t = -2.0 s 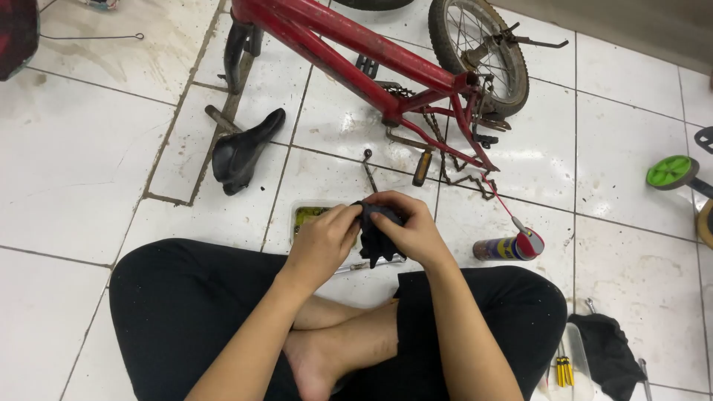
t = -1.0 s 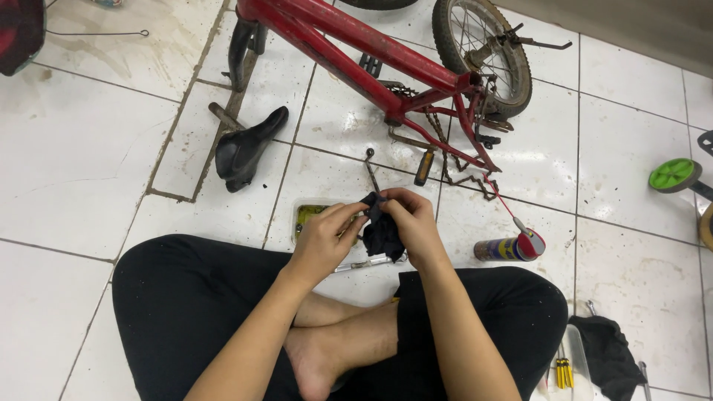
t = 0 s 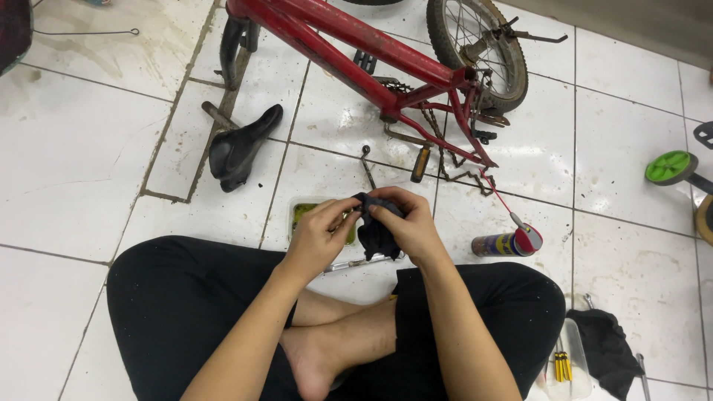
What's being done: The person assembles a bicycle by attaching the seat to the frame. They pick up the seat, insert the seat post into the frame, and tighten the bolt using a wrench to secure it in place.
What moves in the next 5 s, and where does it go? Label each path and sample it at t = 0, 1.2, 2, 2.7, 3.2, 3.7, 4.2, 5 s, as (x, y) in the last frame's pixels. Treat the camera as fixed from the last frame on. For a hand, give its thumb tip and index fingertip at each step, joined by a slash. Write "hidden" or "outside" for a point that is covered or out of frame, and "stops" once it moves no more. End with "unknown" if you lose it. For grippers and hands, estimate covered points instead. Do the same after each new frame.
dark cleaning rag: (378, 229) (372, 222) (374, 221) (376, 219) (406, 206) (407, 211) (437, 241) (437, 241)
left hand: (358, 213)/(364, 203) (352, 211)/(357, 221) (354, 209)/(361, 224) (357, 205)/(361, 220) (343, 200)/(348, 215) (344, 203)/(350, 217) (356, 207)/(358, 222) (280, 182)/(354, 174)
right hand: (364, 209)/(365, 192) (358, 218)/(357, 206) (361, 217)/(359, 203) (361, 218)/(361, 201) (398, 196)/(402, 184) (411, 202)/(409, 188) (358, 218)/(352, 207) (349, 218)/(357, 206)

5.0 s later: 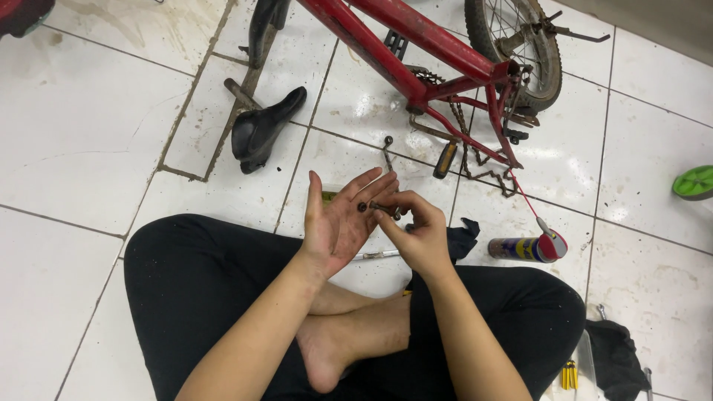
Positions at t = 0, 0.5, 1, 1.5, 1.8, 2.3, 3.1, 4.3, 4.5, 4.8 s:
red bicycle frame: (388, 53) (388, 53) (388, 53) (404, 52) (398, 56) (388, 71) (326, 62) (309, 82) (294, 96) (298, 98)
small metal bolt: (383, 208) (411, 191) (436, 175) (452, 174) (460, 183) hidden hidden hidden hidden hidden
left hand: (305, 172)/(380, 169) (362, 180)/(362, 172) (439, 115)/(402, 116) outside outside outside outside (160, 57)/(192, 39) (240, 32)/(207, 34) (235, 28)/(211, 35)
right hand: (372, 214)/(381, 203) (359, 215)/(363, 204) (439, 178)/(439, 173) (457, 181)/(452, 168) (466, 189)/(469, 180) (503, 177)/(503, 193) (445, 176)/(437, 174) (374, 196)/(383, 201) (376, 198)/(383, 201) (371, 204)/(381, 210)

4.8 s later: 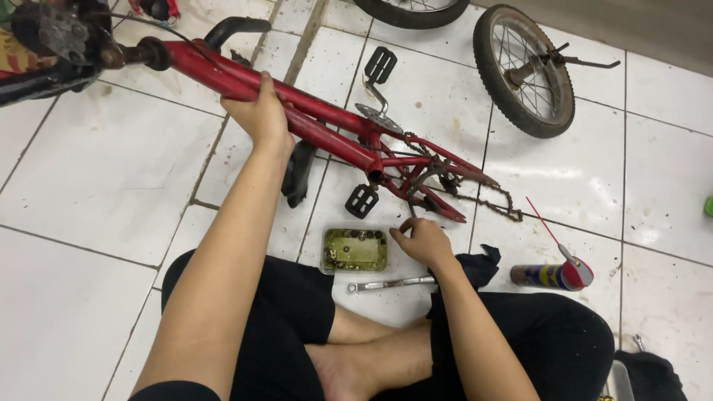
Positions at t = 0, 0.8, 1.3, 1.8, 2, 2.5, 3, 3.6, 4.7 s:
red bicycle frame: (319, 131) (381, 96) (389, 89) (391, 88) (392, 89) (393, 91) (397, 94) (377, 97) (355, 96)
clear plastic tub with oil and small parts: (355, 250) (355, 250) (346, 246) (329, 236) (330, 237) (407, 234) (555, 168) (581, 176) (568, 217)
left hand: (264, 76)/(243, 82) (338, 39)/(303, 33) (349, 27)/(317, 30) (355, 26)/(357, 30) (358, 21)/(354, 27) (356, 31)/(288, 19) (353, 24)/(337, 25) (336, 31)/(307, 28) (320, 33)/(295, 32)
right hand: (390, 230)/(400, 235) (380, 240)/(385, 255) (381, 243)/(386, 256) (364, 235)/(360, 248) (366, 235)/(362, 248) (464, 229)/(457, 245) (621, 181)/(605, 204) (621, 204)/(610, 212) (606, 202)/(616, 223)

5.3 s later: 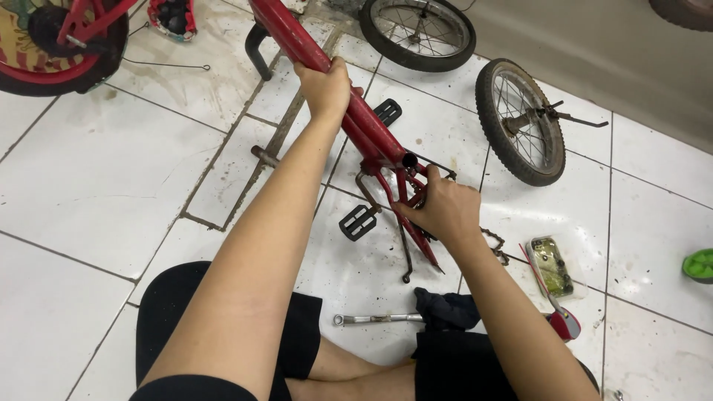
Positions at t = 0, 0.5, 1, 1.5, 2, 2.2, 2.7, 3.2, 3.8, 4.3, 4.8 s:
red bicycle frame: (367, 125) (346, 146) (355, 162) (355, 157) (354, 160) (351, 164) (361, 158) stops
left hand: (338, 63)/(306, 56) (323, 76)/(295, 70) (354, 127)/(303, 93) (374, 198)/(335, 152) (368, 196)/(330, 148) (386, 169)/(317, 123) (395, 164)/(329, 117) (383, 184)/(336, 130) (379, 194)/(333, 131) stops
right hand: (392, 206)/(431, 182) (368, 221)/(405, 224) (373, 242)/(418, 237) (388, 242)/(419, 227) (428, 231)/(424, 218) (410, 228)/(405, 217) (426, 220)/(410, 210) (434, 202)/(422, 214) (419, 204)/(403, 212) (408, 214)/(406, 213) (412, 225)/(407, 215)

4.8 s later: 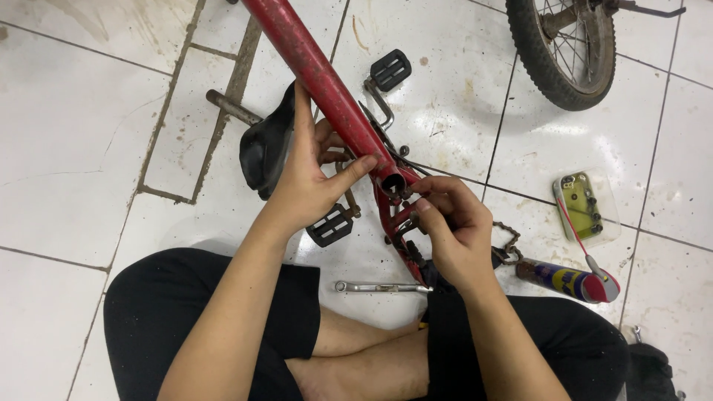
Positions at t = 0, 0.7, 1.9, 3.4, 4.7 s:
left hand: (379, 162)/(296, 74) (377, 162)/(301, 73) (386, 207)/(386, 138) (387, 204)/(389, 172) (372, 161)/(375, 114)
right hand: (420, 203)/(413, 189) (444, 222)/(439, 213) (397, 224)/(409, 221) (385, 210)/(404, 209) (352, 300)/(350, 296)

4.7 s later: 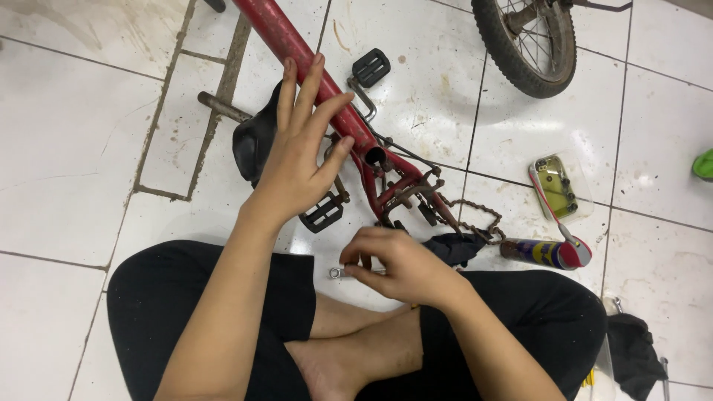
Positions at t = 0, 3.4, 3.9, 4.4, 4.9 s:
small metal bolt: (383, 168) hidden (396, 163) stops
left hand: (353, 136)/(355, 96) (406, 160)/(397, 120) (370, 140)/(373, 131) (371, 138)/(374, 129) (346, 130)/(357, 91)

